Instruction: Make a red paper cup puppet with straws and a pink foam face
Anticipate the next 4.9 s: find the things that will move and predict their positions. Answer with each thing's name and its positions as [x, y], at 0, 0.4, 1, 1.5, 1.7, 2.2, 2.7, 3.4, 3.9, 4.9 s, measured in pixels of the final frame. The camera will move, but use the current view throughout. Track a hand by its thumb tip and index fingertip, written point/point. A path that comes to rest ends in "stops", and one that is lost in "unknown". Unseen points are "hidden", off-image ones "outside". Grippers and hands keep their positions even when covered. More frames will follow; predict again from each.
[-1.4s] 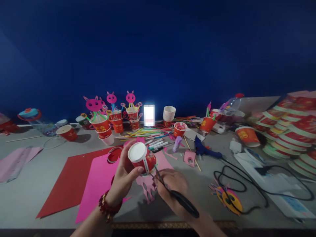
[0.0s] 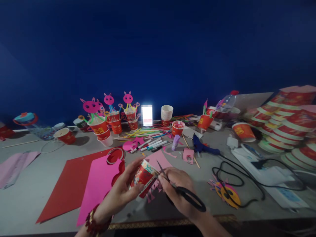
red patterned paper cup: [144, 178] [148, 175] [146, 174] [144, 179] [143, 180] [137, 180] [135, 174] [131, 178] [132, 176] [137, 176]
black-handled scissors: [174, 188] [174, 185] [175, 184] [176, 185] [175, 186] [173, 185] [173, 183] [169, 186] [167, 185] [174, 200]
left hand: [142, 183]/[142, 158] [147, 186]/[137, 163] [148, 182]/[138, 155] [142, 179]/[141, 156] [139, 176]/[145, 159] [146, 197]/[139, 154] [135, 182]/[141, 164] [132, 186]/[143, 169] [132, 176]/[143, 167] [136, 170]/[147, 161]
right hand: [161, 177]/[163, 188] [161, 171]/[156, 179] [161, 171]/[158, 182] [161, 175]/[162, 185] [162, 176]/[162, 183] [160, 173]/[157, 184] [161, 173]/[164, 186] [156, 179]/[155, 189] [154, 178]/[158, 191] [155, 190]/[152, 189]

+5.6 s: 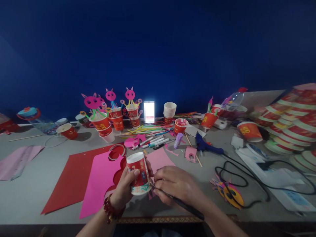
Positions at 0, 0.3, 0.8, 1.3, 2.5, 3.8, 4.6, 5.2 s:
red patterned paper cup: [139, 173] [137, 175] [134, 178] [133, 175] [153, 176] [153, 172] [152, 174] [143, 162]
black-handled scissors: [175, 199] [173, 193] [170, 188] [176, 192] [181, 176] [182, 193] [182, 190] [176, 190]
left hand: [140, 169]/[149, 164] [140, 175]/[147, 164] [139, 185]/[143, 167] [122, 169]/[135, 157] [158, 190]/[155, 162] [152, 172]/[155, 172] [151, 173]/[155, 174] [148, 172]/[155, 170]
right hand: [155, 187]/[152, 192] [156, 188]/[155, 197] [154, 180]/[166, 196] [164, 185]/[160, 196] [169, 166]/[165, 174] [166, 181]/[167, 191] [168, 179]/[167, 189] [167, 176]/[159, 180]

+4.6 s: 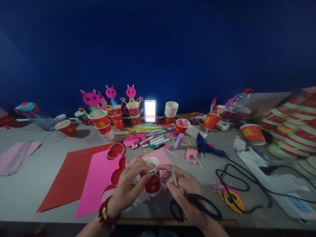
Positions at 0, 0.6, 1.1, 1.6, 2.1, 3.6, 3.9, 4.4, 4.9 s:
red patterned paper cup: [152, 176] [143, 163] [143, 162] [144, 159] [144, 159] [144, 158] [140, 161] [133, 171] hidden
black-handled scissors: [183, 194] [176, 193] [176, 201] [178, 194] [174, 188] [178, 201] [175, 197] [172, 193] [176, 197]
left hand: [150, 174]/[154, 176] [148, 174]/[155, 172] [148, 171]/[151, 174] [146, 168]/[151, 170] [146, 171]/[155, 172] [140, 158]/[138, 141] [144, 163]/[139, 148] [145, 171]/[133, 157] unknown
right hand: [168, 182]/[166, 192] [166, 179]/[158, 182] [162, 183]/[157, 188] [164, 178]/[160, 188] [166, 171]/[159, 181] [159, 181]/[156, 188] [159, 183]/[156, 191] [157, 179]/[152, 184] [162, 181]/[158, 191]

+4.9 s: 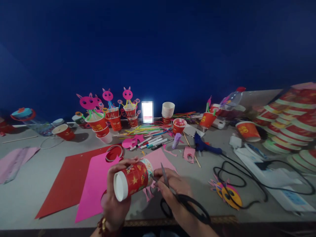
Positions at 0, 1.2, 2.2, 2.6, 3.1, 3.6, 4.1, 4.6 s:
red patterned paper cup: hidden [143, 188] [138, 189] [140, 189] [142, 187] [140, 195] stops
black-handled scissors: [174, 195] [173, 193] [173, 204] [170, 196] [169, 197] [177, 202] [177, 206] [175, 202]
right hand: [159, 181]/[156, 190] [160, 181]/[152, 181] [156, 187]/[156, 196] [156, 183]/[154, 192] [155, 184]/[152, 191] [159, 191]/[157, 196] [158, 190]/[158, 197] [156, 189]/[157, 199]

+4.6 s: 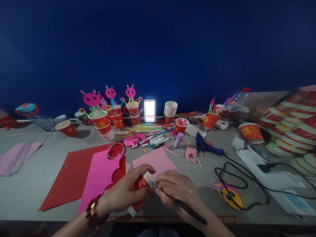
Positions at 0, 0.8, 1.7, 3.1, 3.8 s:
red patterned paper cup: [143, 191] [143, 187] [147, 183] [138, 176] [139, 178]
black-handled scissors: [177, 201] [176, 202] [171, 191] [169, 190] [171, 187]
left hand: [149, 190]/[155, 173] [152, 184]/[153, 169] [151, 179]/[148, 167] [149, 181]/[131, 160] [142, 175]/[132, 161]
right hand: [158, 187]/[159, 196] [160, 184]/[156, 189] [162, 177]/[155, 174] [162, 176]/[159, 193] [162, 170]/[156, 189]

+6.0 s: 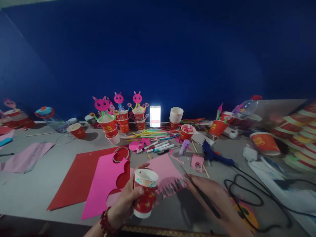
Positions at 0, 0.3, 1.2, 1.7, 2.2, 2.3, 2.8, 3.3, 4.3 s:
red patterned paper cup: [145, 192] [155, 193] [149, 175] [149, 168] [145, 171] [140, 165] [149, 161] stops
black-handled scissors: [197, 189] [196, 188] [191, 184] [191, 184] [194, 181] [192, 182] [184, 196] [182, 197] [179, 193]
left hand: [144, 189]/[149, 165] [155, 219]/[151, 171] [143, 161]/[153, 156] [150, 175]/[149, 152] [147, 187]/[146, 159] [142, 170]/[145, 157] [144, 155]/[154, 153] [145, 154]/[157, 156] [144, 160]/[157, 158]

